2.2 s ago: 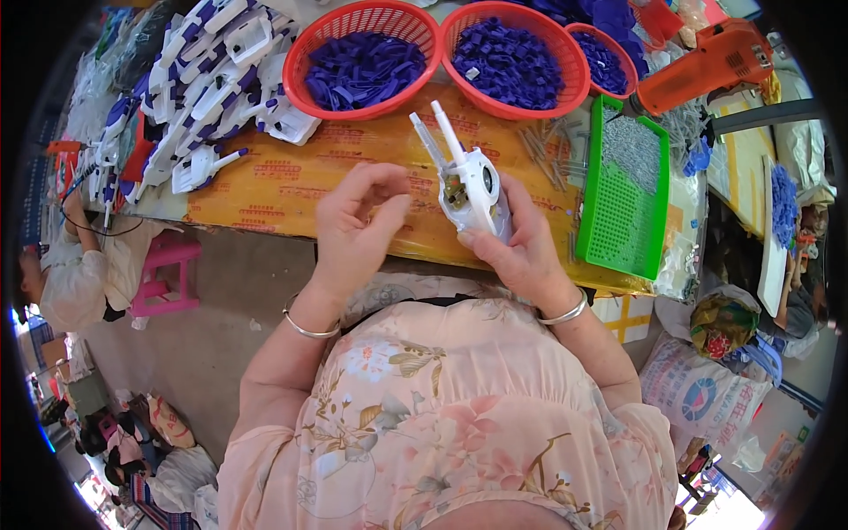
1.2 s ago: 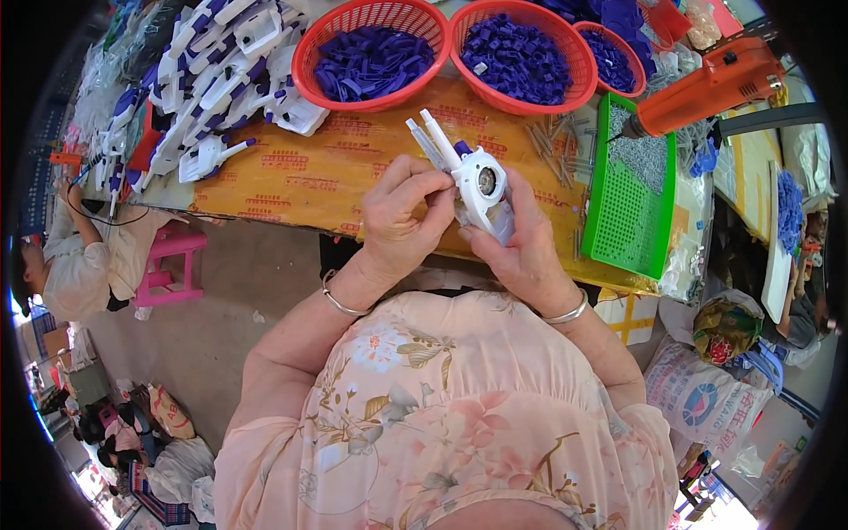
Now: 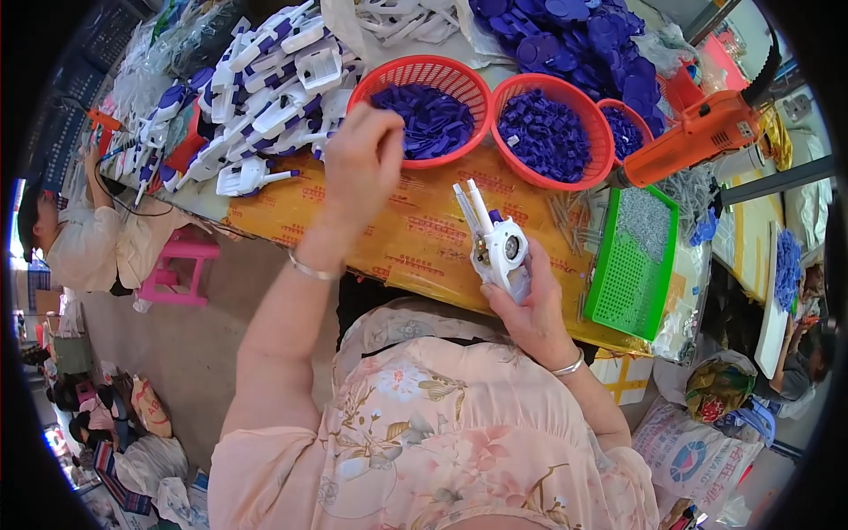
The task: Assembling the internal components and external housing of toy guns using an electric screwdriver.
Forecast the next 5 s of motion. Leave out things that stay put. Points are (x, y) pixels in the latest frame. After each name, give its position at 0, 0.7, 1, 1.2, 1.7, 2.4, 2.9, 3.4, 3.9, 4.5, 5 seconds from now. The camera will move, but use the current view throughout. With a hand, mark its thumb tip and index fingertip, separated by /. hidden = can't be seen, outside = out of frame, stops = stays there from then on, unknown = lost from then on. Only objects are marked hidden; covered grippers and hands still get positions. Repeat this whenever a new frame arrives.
white toy walkie-talkie housing with purple knob: (501, 253) (497, 252) (500, 248) (502, 242) (502, 243) (499, 243) (499, 243) (499, 243) (493, 252) (488, 259) (485, 263)
small purple side button: hidden hidden (423, 104) (431, 151) (462, 248) (471, 254) (470, 253) (470, 250) (460, 256) (462, 273) (457, 271)
left hand: (397, 136)/(399, 134) (428, 123)/(436, 117) (420, 113)/(434, 94) (428, 161)/(440, 143) (467, 246)/(464, 234) (474, 256)/(469, 245) (473, 252)/(467, 241) (474, 254)/(465, 241) (469, 261)/(460, 233) (476, 296)/(483, 240) (475, 293)/(485, 229)

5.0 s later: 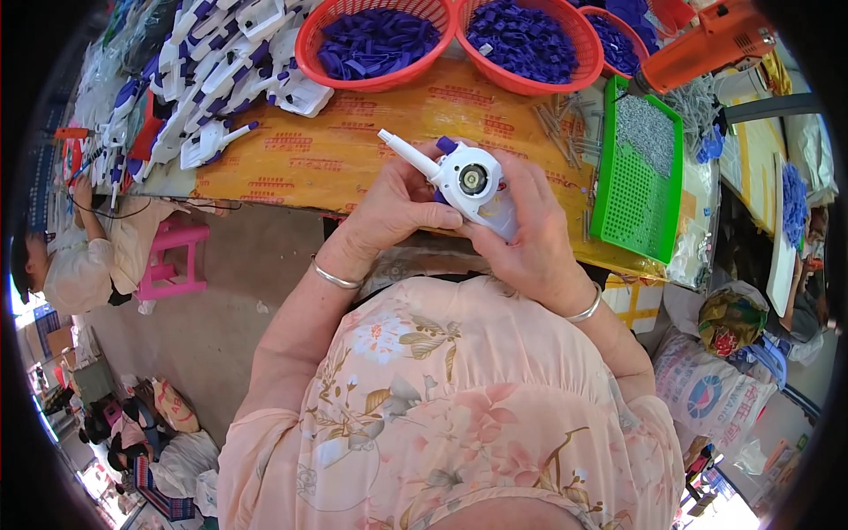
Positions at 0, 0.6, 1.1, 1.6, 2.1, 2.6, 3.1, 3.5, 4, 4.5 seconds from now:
white toy walkie-talkie housing with purple knob: (470, 184) (467, 186) (465, 186) (463, 176) (455, 175) (428, 190) (433, 210) (452, 186) (504, 177) (488, 178)
small purple side button: (439, 196) hidden hidden hidden hidden hidden hidden hidden (474, 157) (471, 148)
left hand: (462, 219)/(466, 147) (459, 226)/(471, 151) (461, 225)/(470, 146) (468, 214)/(471, 145) (449, 197)/(446, 141) (414, 220)/(405, 142) (416, 244)/(379, 155) (446, 213)/(436, 146) (484, 212)/(484, 136) (473, 233)/(479, 195)
right hand: (477, 224)/(497, 153) (477, 234)/(507, 154) (481, 233)/(508, 151) (471, 224)/(502, 152) (491, 208)/(507, 158) (488, 228)/(491, 208) (494, 240)/(495, 219) (510, 222)/(538, 143) (519, 180)/(521, 162) (520, 173)/(515, 160)

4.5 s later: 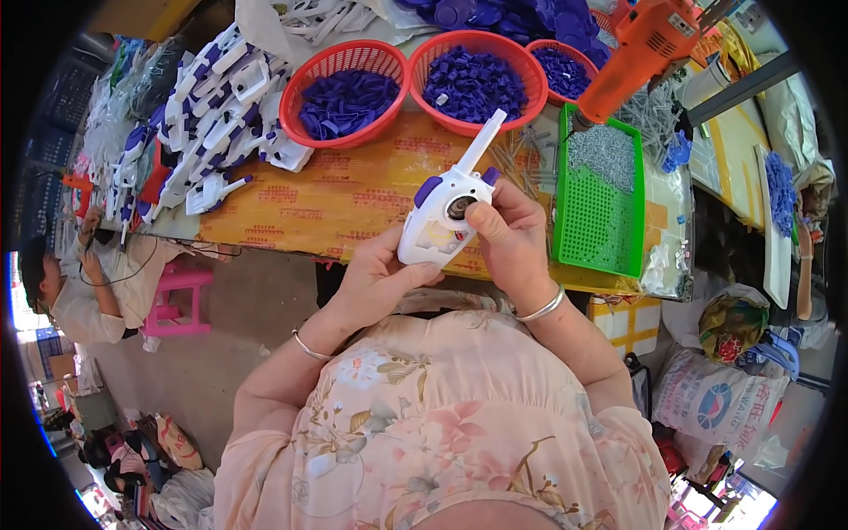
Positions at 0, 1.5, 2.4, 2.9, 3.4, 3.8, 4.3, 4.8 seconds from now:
white toy walkie-talkie housing with purple knob: (444, 216) (427, 250) (433, 265) (437, 275) (441, 275) (439, 275) (442, 280) (442, 291)
small purple antenna cap: hidden hidden (645, 135) (568, 153) (467, 182) (467, 178) (470, 187) (461, 188)
left hand: (436, 267)/(441, 232) (430, 175)/(434, 187) (446, 191)/(451, 197) (461, 203)/(465, 209) (472, 208)/(471, 219) (470, 206)/(473, 215) (474, 212)/(475, 219) (472, 227)/(473, 233)
right hand: (469, 208)/(466, 197) (561, 82)/(562, 78) (643, 125)/(634, 122) (486, 169)/(475, 170) (470, 169)/(463, 175) (476, 165)/(470, 169) (471, 174)/(467, 180) (467, 199)/(470, 209)

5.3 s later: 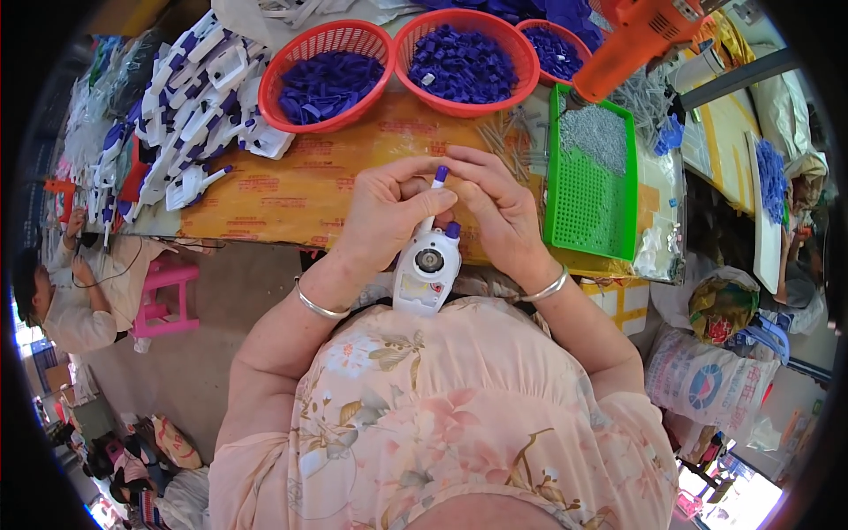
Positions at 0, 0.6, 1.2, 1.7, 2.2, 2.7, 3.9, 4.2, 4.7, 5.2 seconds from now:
white toy walkie-talkie housing with purple knob: (428, 266) (444, 182) (369, 158) (348, 190) (346, 178) (377, 162) (375, 190) (365, 203) (379, 203) (421, 172)
small purple antenna cap: (441, 174) (450, 82) (315, 84) (291, 135) (279, 137) (301, 125) (265, 181) (250, 201) (269, 193) (481, 83)
purple oval flip cover: hidden hidden hidden outside (384, 14) (400, 166) (375, 200) (369, 216) (387, 214) (423, 182)
left hand: (452, 196)/(454, 175) (393, 174)/(407, 166) (383, 193)/(378, 153) (351, 204)/(359, 169) (347, 186)/(353, 155) (359, 158)/(376, 127) (380, 225)/(382, 155) (373, 250)/(374, 178) (394, 244)/(395, 180) (415, 219)/(411, 189)
right hand: (462, 193)/(454, 170) (469, 195)/(443, 187) (406, 191)/(390, 162) outside (421, 16)/(433, 7) (412, 205)/(420, 169) (420, 220)/(422, 185) (407, 241)/(415, 178) (400, 235)/(407, 183) (463, 174)/(461, 130)

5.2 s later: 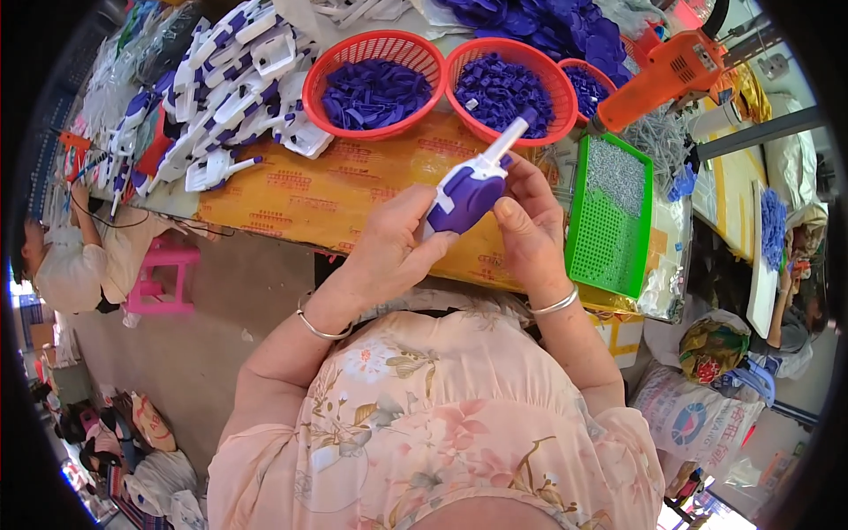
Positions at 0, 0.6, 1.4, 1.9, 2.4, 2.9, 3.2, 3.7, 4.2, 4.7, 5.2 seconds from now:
white toy walkie-talkie housing with purple knob: (466, 192) (470, 199) (209, 44) (293, 110) (199, 53) (162, 83) stops
small purple antenna cap: (529, 115) (553, 140) outside (382, 6) outside hidden hidden hidden hidden hidden hidden
purple oval flip cover: (466, 201) (469, 207) (215, 39) (293, 116) (204, 48) (160, 81) stops
left hand: (448, 235)/(448, 206) (444, 241)/(445, 207) (189, 79)/(189, 66) (248, 160)/(253, 119) (191, 93)/(182, 78) (184, 82)/(188, 64) (321, 20)/(327, 10) (401, 8)/outside outside (301, 1)/outside outside
right hand: (503, 199)/(501, 155) (494, 200)/(491, 181) (497, 247)/(498, 242) (496, 249)/(497, 242) (498, 247)/(499, 242) (493, 248)/(496, 244) (491, 249)/(493, 244) (480, 260)/(484, 253) (481, 256)/(483, 249) (484, 247)/(486, 241) (487, 240)/(488, 236)

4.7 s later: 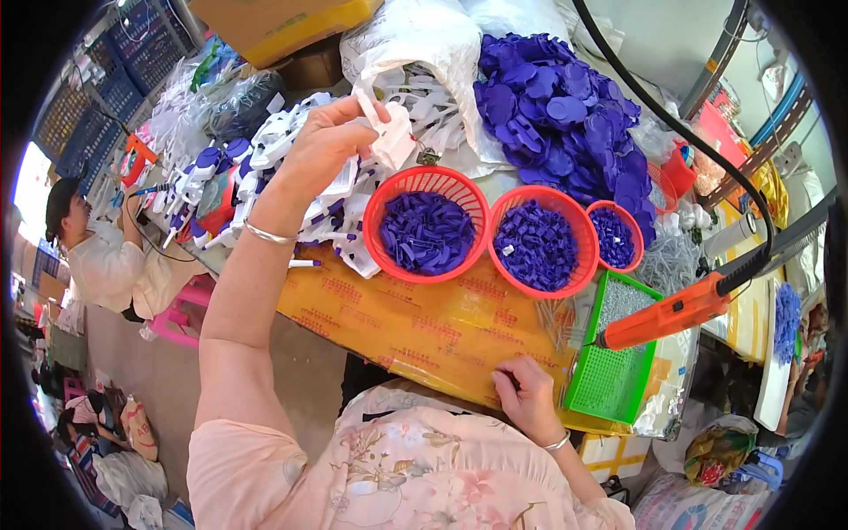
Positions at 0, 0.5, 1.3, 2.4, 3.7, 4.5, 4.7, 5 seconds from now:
open white toy housing with wired circuit board: (391, 138) (462, 121) (532, 279) (426, 337) (447, 354) (458, 361) (458, 361) (465, 366)
left hand: (374, 136)/(388, 124) (458, 119)/(472, 114) (530, 241)/(538, 224) (413, 308)/(427, 304) (442, 329)/(456, 320) (452, 331)/(464, 327) (453, 333)/(466, 328) (458, 341)/(472, 331)
right hand: (500, 376)/(503, 371) (503, 370)/(506, 367) (510, 367)/(511, 364) (502, 366)/(503, 350) (482, 333)/(477, 329) (506, 338)/(505, 328) (506, 338)/(506, 325) (498, 338)/(497, 329)

